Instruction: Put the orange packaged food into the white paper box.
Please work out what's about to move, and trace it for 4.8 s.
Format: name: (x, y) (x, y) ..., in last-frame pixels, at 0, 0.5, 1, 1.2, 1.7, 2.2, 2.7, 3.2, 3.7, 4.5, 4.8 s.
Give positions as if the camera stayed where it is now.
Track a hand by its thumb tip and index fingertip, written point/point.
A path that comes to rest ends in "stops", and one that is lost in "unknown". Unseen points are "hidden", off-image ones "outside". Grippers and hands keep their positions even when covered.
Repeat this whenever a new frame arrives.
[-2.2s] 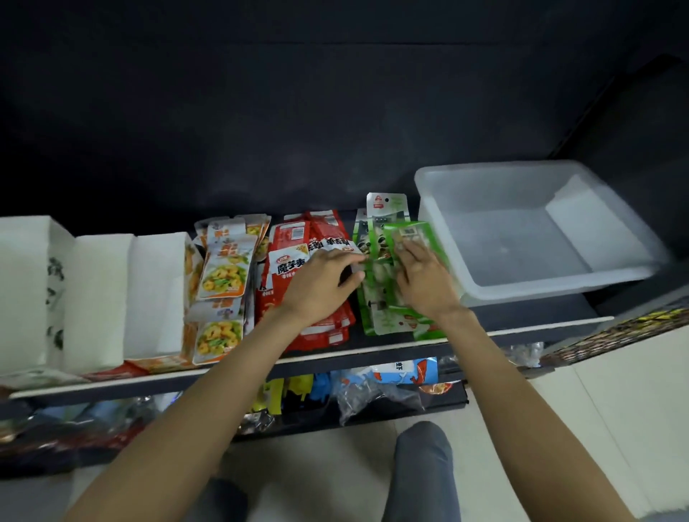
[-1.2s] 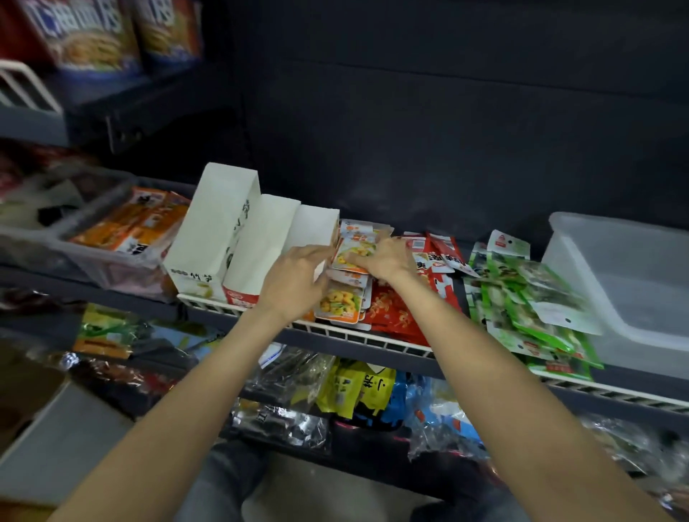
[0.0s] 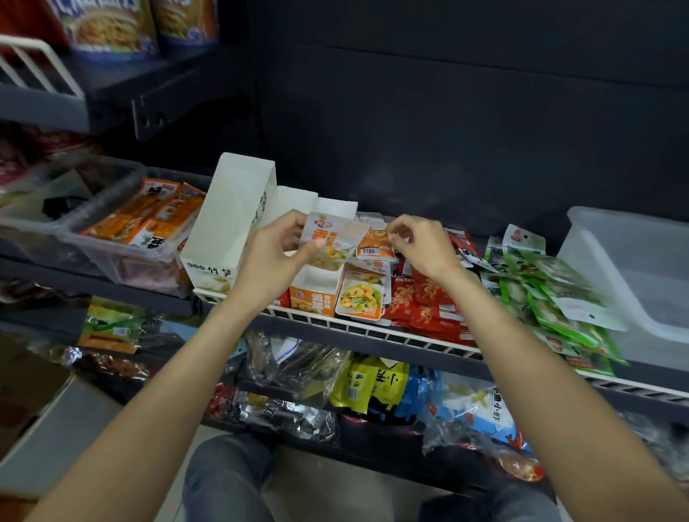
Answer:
orange and white snack packet: (333, 239) (308, 261) (314, 282) (316, 282) hidden hidden hidden hidden hidden hidden hidden
orange and white snack packet: (377, 241) (370, 232) (394, 181) (318, 217) (314, 271) hidden hidden hidden hidden hidden hidden
orange and white snack packet: hidden hidden hidden hidden hidden (385, 235) (387, 233) (415, 210) (447, 182) (333, 211) (318, 262)
orange and white snack packet: (363, 292) (363, 292) (363, 292) (363, 292) (363, 292) (363, 292) (368, 294) (382, 261) (364, 181) (315, 275) hidden
left hand: (324, 238)/(322, 227) (306, 253)/(301, 232) (301, 267)/(305, 265) (298, 266)/(309, 260) (293, 261)/(292, 257) (354, 232)/(360, 228) (366, 267)/(376, 266) (362, 232)/(375, 235) (359, 159)/(348, 150) (298, 250)/(313, 259) (298, 268)/(304, 258)
right hand: (389, 235)/(387, 231) (361, 248)/(374, 229) (388, 200)/(396, 195) (320, 234)/(331, 236) (333, 277)/(334, 288) (414, 244)/(399, 235) (375, 236)/(373, 240) (403, 232)/(419, 200) (444, 193)/(437, 197) (339, 211)/(340, 198) (327, 258)/(333, 272)

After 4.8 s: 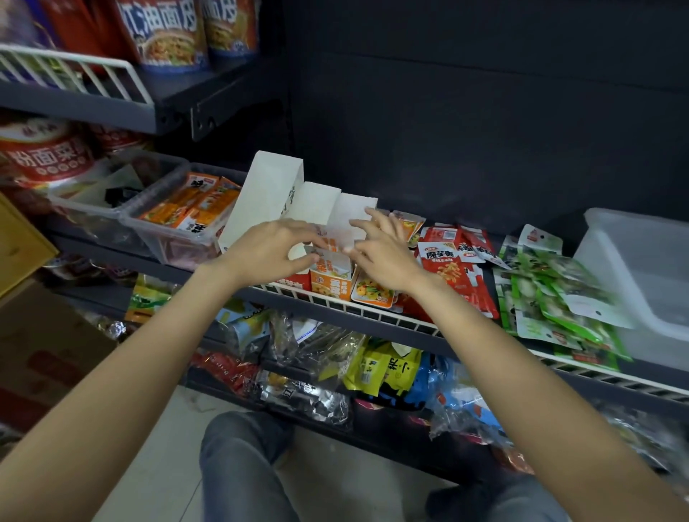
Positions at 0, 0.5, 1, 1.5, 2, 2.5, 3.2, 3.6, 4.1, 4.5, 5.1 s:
orange and white snack packet: hidden (394, 225) (388, 222) (374, 175) (351, 221) (337, 260) hidden hidden hidden hidden hidden
orange and white snack packet: (374, 290) (374, 290) (374, 290) (374, 290) (374, 290) (374, 290) (396, 292) (461, 248) (445, 243) (448, 243) (433, 187)
orange and white snack packet: hidden hidden hidden hidden hidden hidden hidden (397, 258) (397, 253) (401, 260) (354, 175)
left hand: (319, 254)/(325, 245) (346, 254)/(346, 237) (347, 251)/(344, 245) (350, 169)/(348, 158) (338, 206)/(348, 210) (330, 217)/(346, 225) (416, 251)/(415, 236) (394, 266)/(387, 247) (412, 264)/(393, 247) (401, 273)/(388, 220) (350, 191)/(353, 172)
right hand: (346, 247)/(351, 261) (410, 225)/(402, 220) (410, 217)/(407, 211) (406, 213)/(415, 197) (357, 247)/(360, 244) (396, 255)/(404, 236) (412, 276)/(406, 268) (478, 248)/(474, 244) (459, 242)/(461, 237) (461, 243)/(462, 239) (432, 202)/(445, 197)

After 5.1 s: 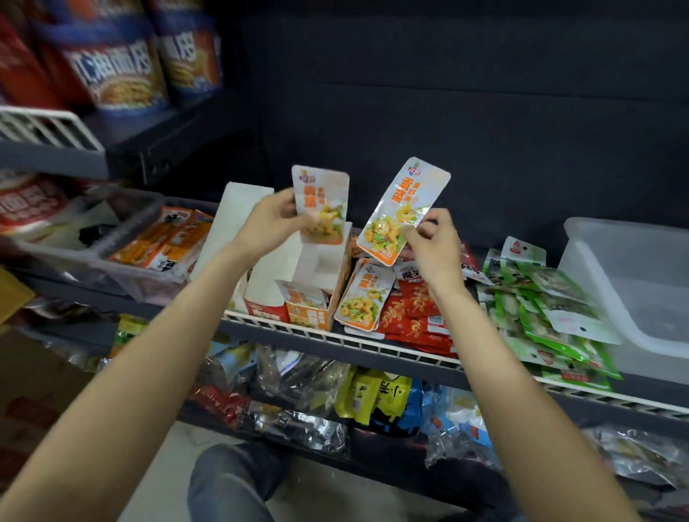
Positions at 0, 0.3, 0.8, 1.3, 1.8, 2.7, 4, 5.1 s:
orange and white snack packet: (403, 211) (391, 211) (335, 223) (320, 270) hidden hidden hidden hidden
orange and white snack packet: (321, 205) (327, 244) (308, 289) hidden hidden hidden hidden hidden
orange and white snack packet: (365, 295) (365, 295) (365, 295) (365, 295) (365, 295) (364, 288) (328, 269) (321, 276)
orange and white snack packet: hidden hidden hidden hidden hidden (386, 245) hidden (391, 229)
orange and white snack packet: hidden hidden hidden hidden hidden hidden (358, 289) (372, 281)
left hand: (317, 220)/(320, 202) (321, 256)/(332, 237) (305, 276)/(307, 281) (296, 297)/(306, 283) (313, 293)/(321, 260) (305, 297)/(315, 287) (322, 269)/(328, 259) (357, 280)/(370, 268)
right hand: (403, 227)/(415, 222) (386, 227)/(398, 223) (340, 237)/(348, 238) (330, 274)/(334, 278) (347, 279)/(335, 274) (356, 297)/(371, 254) (337, 252)/(334, 258) (409, 221)/(406, 220)

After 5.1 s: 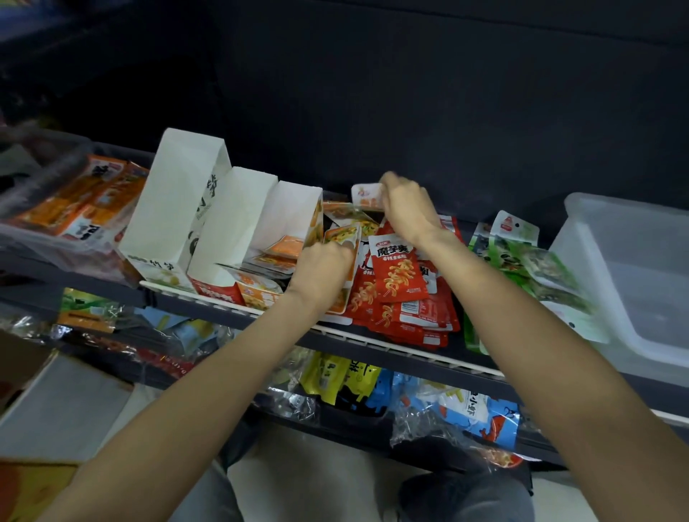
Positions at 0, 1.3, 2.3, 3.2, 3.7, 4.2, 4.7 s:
orange and white snack packet: (369, 197) (283, 243) hidden hidden hidden hidden hidden
orange and white snack packet: (342, 258) (216, 179) (276, 226) hidden hidden hidden hidden
orange and white snack packet: hidden hidden hidden (337, 223) (369, 148) (269, 162) (282, 243)
left hand: (325, 258)/(341, 243) (203, 141)/(225, 143) (247, 210)/(261, 202) (323, 219)/(316, 176) (317, 176)/(309, 153) (254, 162)/(249, 145) (270, 223)/(275, 209)
right hand: (390, 189)/(386, 186) (283, 239)/(282, 232) (286, 215)/(279, 213) (325, 240)/(319, 201) (402, 147)/(397, 141) (304, 199)/(307, 192) (358, 203)/(347, 192)

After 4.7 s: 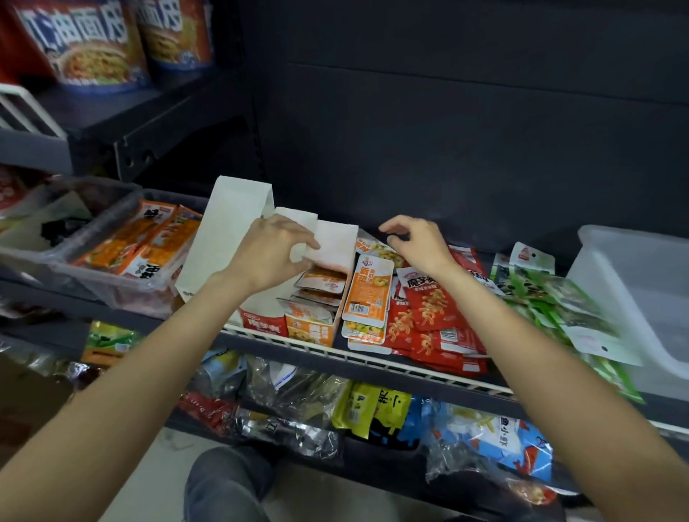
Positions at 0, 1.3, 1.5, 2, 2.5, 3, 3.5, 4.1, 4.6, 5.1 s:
orange and white snack packet: (378, 250) (404, 216) (428, 212) (414, 180) (386, 172) (327, 221) hidden hidden hidden hidden
orange and white snack packet: (369, 291) (387, 256) (384, 269) (334, 200) (330, 239) (327, 263) hidden hidden hidden hidden
orange and white snack packet: hidden hidden hidden (368, 283) (368, 283) (368, 283) (371, 278) (375, 273) (374, 273) (394, 258)
orange and white snack packet: hidden hidden hidden (365, 325) (365, 325) (365, 325) (365, 325) hidden hidden (388, 310)
left hand: (314, 259)/(317, 246) (388, 277)/(382, 243) (396, 244)/(396, 228) (330, 207)/(335, 192) (323, 240)/(319, 233) (310, 255)/(317, 254) (368, 269)/(377, 257) (388, 317)/(371, 287) (379, 313)/(357, 273) (389, 308)/(374, 259)
right hand: (391, 238)/(380, 229) (400, 229)/(399, 222) (427, 211)/(430, 204) (414, 178)/(420, 169) (392, 173)/(399, 162) (337, 214)/(330, 202) (370, 255)/(361, 232) (381, 281)/(379, 265) (373, 290)/(384, 265) (387, 288)/(408, 241)

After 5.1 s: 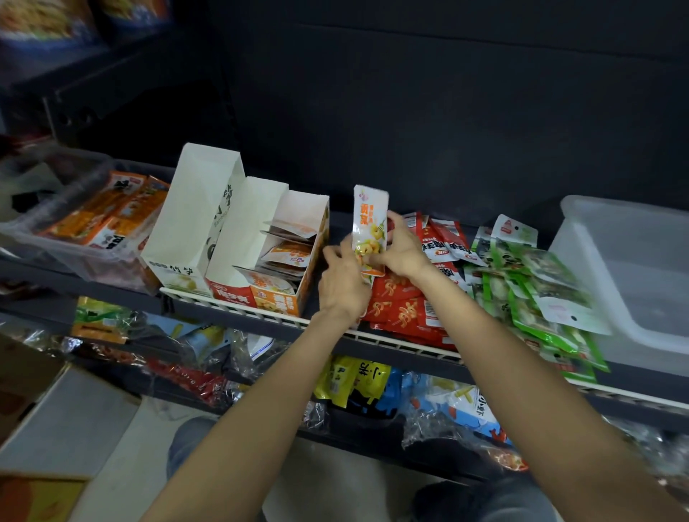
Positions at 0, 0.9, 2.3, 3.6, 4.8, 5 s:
orange and white snack packet: (369, 229) (352, 152) hidden hidden hidden hidden
orange and white snack packet: (361, 282) (219, 163) (349, 118) hidden hidden hidden
orange and white snack packet: hidden (261, 167) (241, 177) (344, 133) hidden hidden
orange and white snack packet: hidden hidden (219, 200) (210, 150) (325, 117) (328, 120)
left hand: (363, 280)/(348, 230) (241, 181)/(231, 164) (248, 215)/(217, 166) (216, 148)/(213, 130) (328, 125)/(323, 86) (291, 143)/(298, 107)
right hand: (363, 260)/(386, 213) (354, 173)/(365, 159) (358, 142)/(363, 139) (345, 148)/(345, 134) (326, 121)/(320, 122) (346, 115)/(337, 119)

